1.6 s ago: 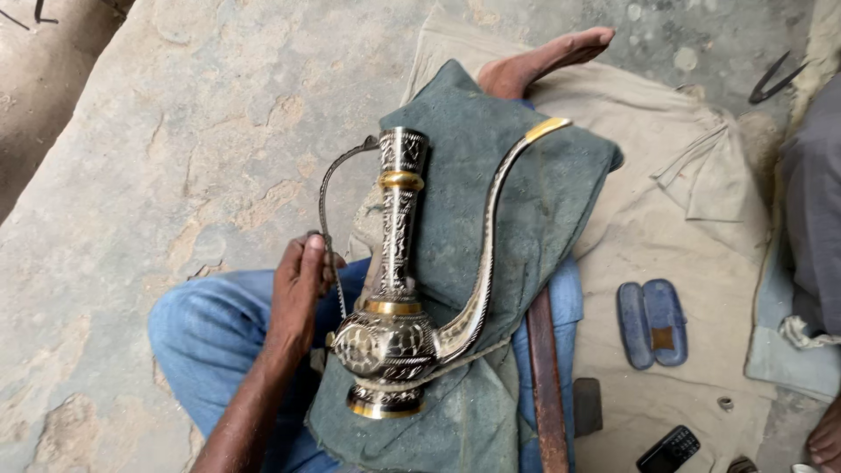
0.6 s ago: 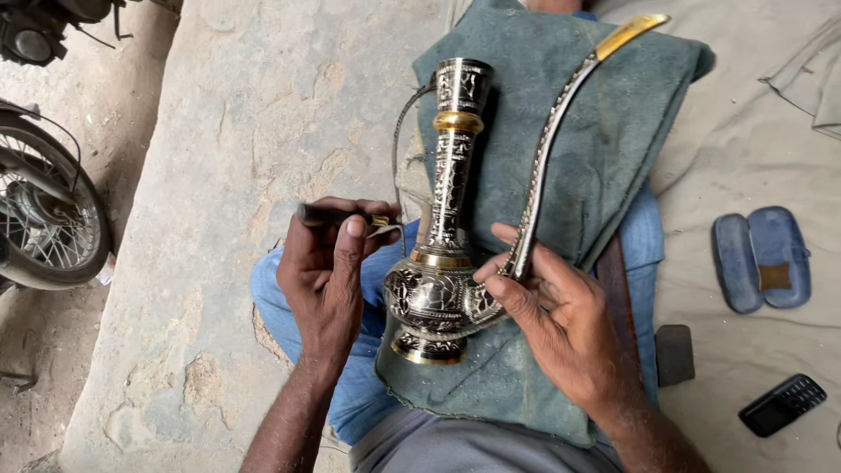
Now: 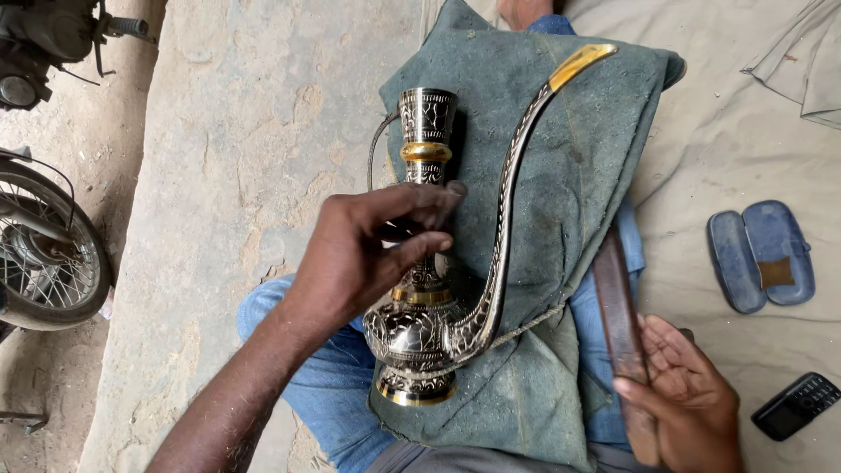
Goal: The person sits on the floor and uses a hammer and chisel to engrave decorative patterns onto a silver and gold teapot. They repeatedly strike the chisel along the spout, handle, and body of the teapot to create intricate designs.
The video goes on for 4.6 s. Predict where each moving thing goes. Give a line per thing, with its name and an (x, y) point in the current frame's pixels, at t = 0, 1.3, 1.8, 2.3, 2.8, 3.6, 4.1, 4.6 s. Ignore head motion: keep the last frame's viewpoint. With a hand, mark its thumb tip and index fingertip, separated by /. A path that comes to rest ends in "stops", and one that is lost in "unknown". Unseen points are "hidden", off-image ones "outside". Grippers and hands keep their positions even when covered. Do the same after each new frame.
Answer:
small metal chisel: (436, 208) (490, 204) (491, 201) (488, 198) (480, 198) (453, 189) stops
dark wooden mallet stick: (624, 342) (635, 210) (645, 206) (659, 187) (623, 200) (629, 172) (624, 158) (652, 131)
left hand: (445, 244)/(452, 199) (442, 233)/(486, 193) (445, 225)/(494, 189) (443, 227)/(491, 185) (455, 222)/(480, 195) (449, 215)/(457, 178) (452, 214)/(458, 181) (452, 218)/(458, 186)
right hand: (624, 382)/(649, 318) (618, 296)/(618, 257) (627, 288)/(630, 244) (628, 276)/(631, 229) (638, 272)/(636, 227) (624, 260)/(632, 220) (622, 255)/(622, 214) (619, 240)/(618, 191)

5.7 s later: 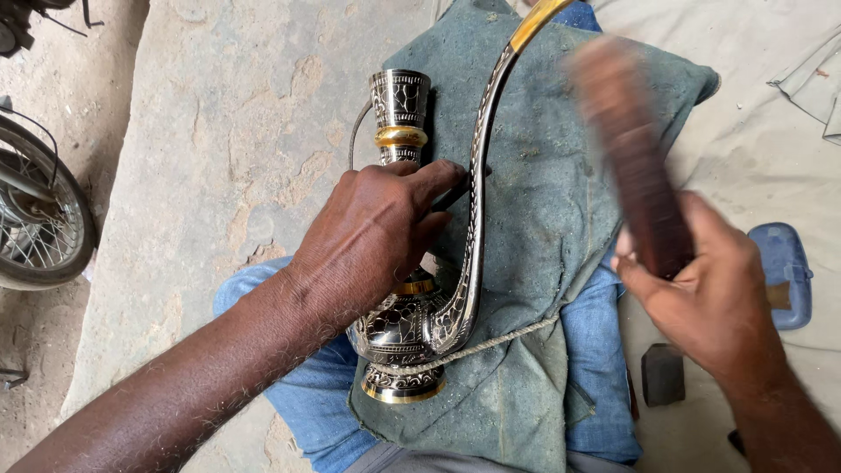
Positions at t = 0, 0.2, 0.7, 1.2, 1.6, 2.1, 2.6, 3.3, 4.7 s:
silver and gold engraved teapot: (407, 260) (407, 260) (407, 260) (407, 260) (407, 260) (407, 260) (407, 260) (442, 251) (429, 294)
small metal chisel: (453, 193) (454, 193) (451, 192) (448, 187) (457, 198) (452, 193) (331, 209) (337, 227) (330, 252)
dark wooden mallet stick: (635, 171) (612, 186) (626, 193) (614, 193) (619, 183) (731, 193) (719, 252) (628, 214) (603, 223)
left hand: (447, 221)/(458, 182) (446, 221)/(458, 182) (442, 218)/(456, 181) (443, 217)/(448, 181) (447, 220)/(455, 191) (434, 213)/(450, 176) (345, 235)/(340, 214) (353, 240)/(370, 243) (330, 282)/(338, 252)
right hand: (618, 264)/(625, 221) (628, 268)/(634, 222) (648, 273)/(651, 231) (629, 281)/(633, 238) (638, 261)/(644, 216) (652, 210)/(682, 165) (642, 299)/(665, 263) (549, 254)/(574, 239) (568, 297)/(596, 259)

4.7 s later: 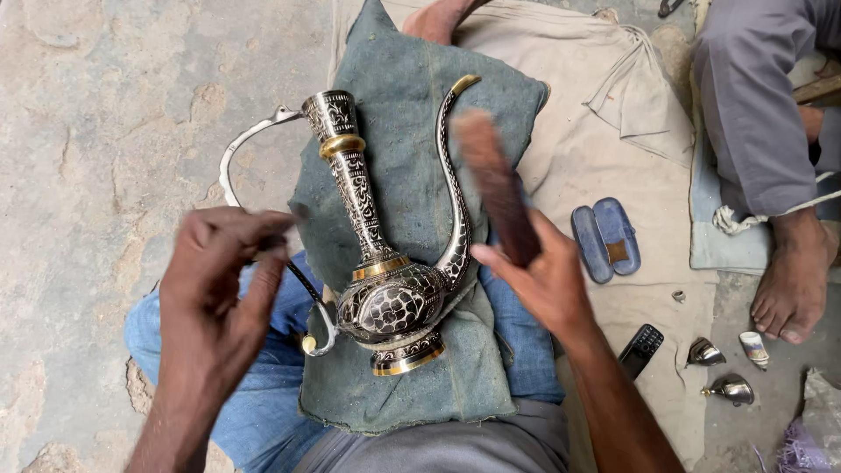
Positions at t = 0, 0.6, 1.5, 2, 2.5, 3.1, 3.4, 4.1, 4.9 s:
small metal chisel: (280, 229) (496, 247) (508, 271) (496, 252) (501, 263) (502, 279) (526, 285) (482, 191) (502, 211)
dark wooden mallet stick: (499, 194) (623, 338) (686, 371) (686, 322) (599, 340) (581, 355) (593, 370) (659, 266) (640, 205)
left hand: (282, 256)/(287, 230) (480, 275)/(505, 239) (485, 287)/(522, 264) (479, 278)/(502, 243) (489, 285)/(521, 251) (491, 297)/(518, 273) (494, 268)/(535, 271) (476, 221)/(485, 178) (488, 243)/(509, 197)
right hand: (484, 257)/(500, 226) (576, 400)/(593, 348) (595, 368)/(623, 351) (622, 370)/(637, 340) (590, 377)/(607, 352) (568, 397)/(592, 374) (544, 397)/(559, 384) (594, 337)/(609, 309) (631, 267)/(637, 237)

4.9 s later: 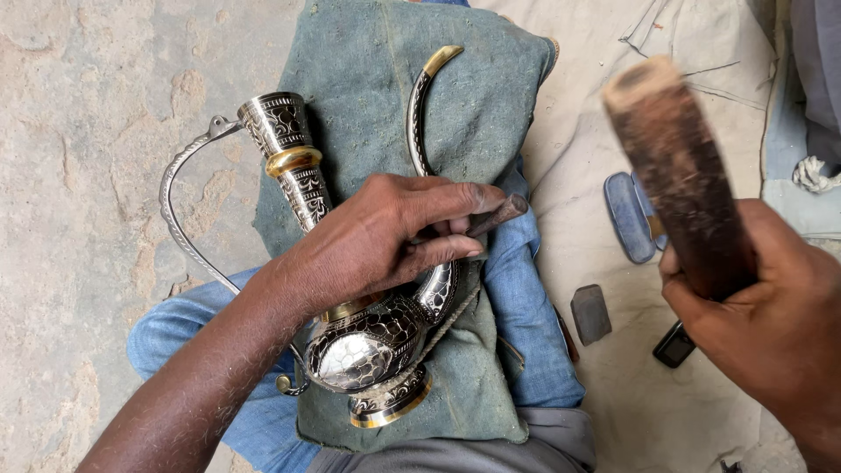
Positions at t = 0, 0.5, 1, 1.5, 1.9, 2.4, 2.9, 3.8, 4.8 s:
small metal chisel: (493, 219) (494, 217) (496, 222) (498, 227) (499, 231) (500, 231) (502, 230) (479, 189) (492, 200)
dark wooden mallet stick: (683, 191) (671, 222) (662, 230) (770, 223) (698, 244) (671, 244) (635, 261) (649, 190) (739, 203)
left hand: (476, 261)/(502, 200) (478, 255)/(505, 193) (479, 257)/(515, 200) (480, 256)/(520, 209) (482, 258)/(524, 210) (481, 259)/(525, 214) (481, 259)/(526, 213) (473, 231)/(460, 194) (477, 236)/(505, 179)
right hand: (668, 269)/(677, 233) (663, 279)/(677, 235) (659, 275)/(679, 236) (663, 282)/(690, 255) (666, 288)/(683, 270) (657, 286)/(685, 261) (662, 290)/(687, 275) (657, 259)/(676, 216) (648, 258)/(678, 221)

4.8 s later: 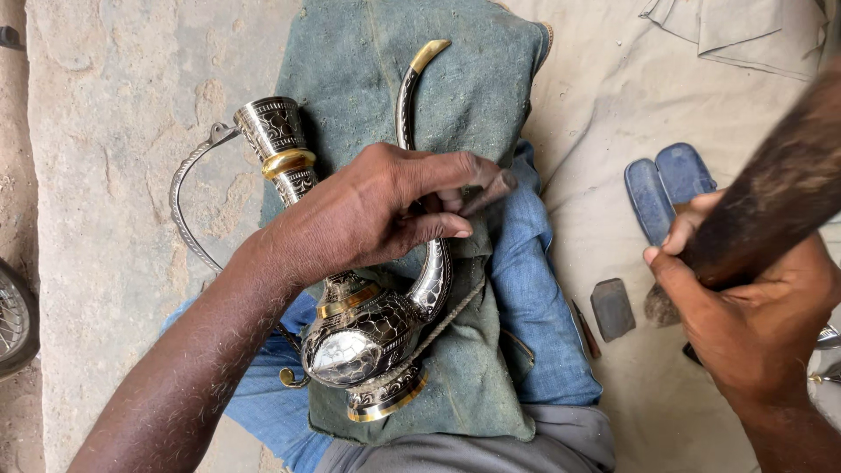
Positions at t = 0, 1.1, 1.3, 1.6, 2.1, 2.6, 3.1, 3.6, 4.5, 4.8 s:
small metal chisel: (485, 197) (461, 227) (457, 217) (451, 210) (454, 210) (456, 210) (453, 232) (486, 268) (497, 266) (498, 274)
dark wooden mallet stick: (762, 191) (616, 314) (686, 279) (752, 211) (812, 173) (658, 194) (690, 279) (763, 300) (685, 336) (677, 346)
left hand: (470, 234)/(497, 175) (457, 269)/(468, 218) (455, 262)/(467, 205) (454, 253)/(454, 201) (454, 253)/(457, 188) (455, 251)/(458, 190) (452, 274)/(464, 222) (470, 299)/(502, 247) (474, 299)/(515, 252) (472, 303)/(516, 254)
right hand: (661, 253)/(692, 213) (595, 327)/(603, 295) (629, 335)/(662, 267) (664, 302)/(692, 265) (720, 213)/(725, 206) (704, 233)/(707, 161) (643, 302)/(656, 267) (645, 383)/(669, 347) (639, 393)/(672, 372) (631, 400)/(666, 378)

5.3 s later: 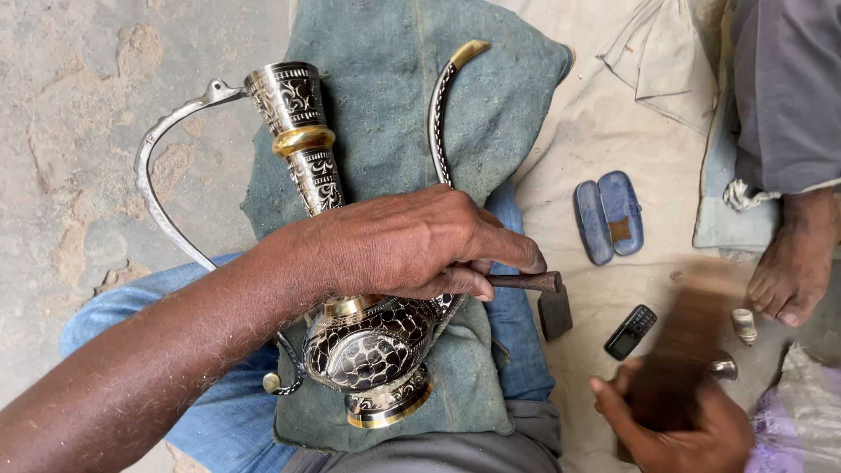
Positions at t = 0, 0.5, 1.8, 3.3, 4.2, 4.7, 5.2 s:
small metal chisel: (519, 281) (519, 285) (519, 292) (499, 246) (505, 255) (509, 259) (508, 262)
dark wooden mallet stick: (677, 357) (675, 368) (583, 347) (603, 249) (687, 242) (652, 265) (617, 269)
left hand: (491, 306)/(538, 271) (495, 309)/(543, 275) (497, 311)/(546, 280) (488, 282)/(499, 230) (497, 287)/(519, 240) (499, 290)/(522, 245) (495, 294)/(521, 251)
right hand: (605, 391)/(638, 376) (607, 396)/(632, 391) (559, 394)/(584, 365) (643, 293)/(646, 257) (634, 309)/(647, 274) (632, 308)/(642, 282) (628, 304)/(642, 286)

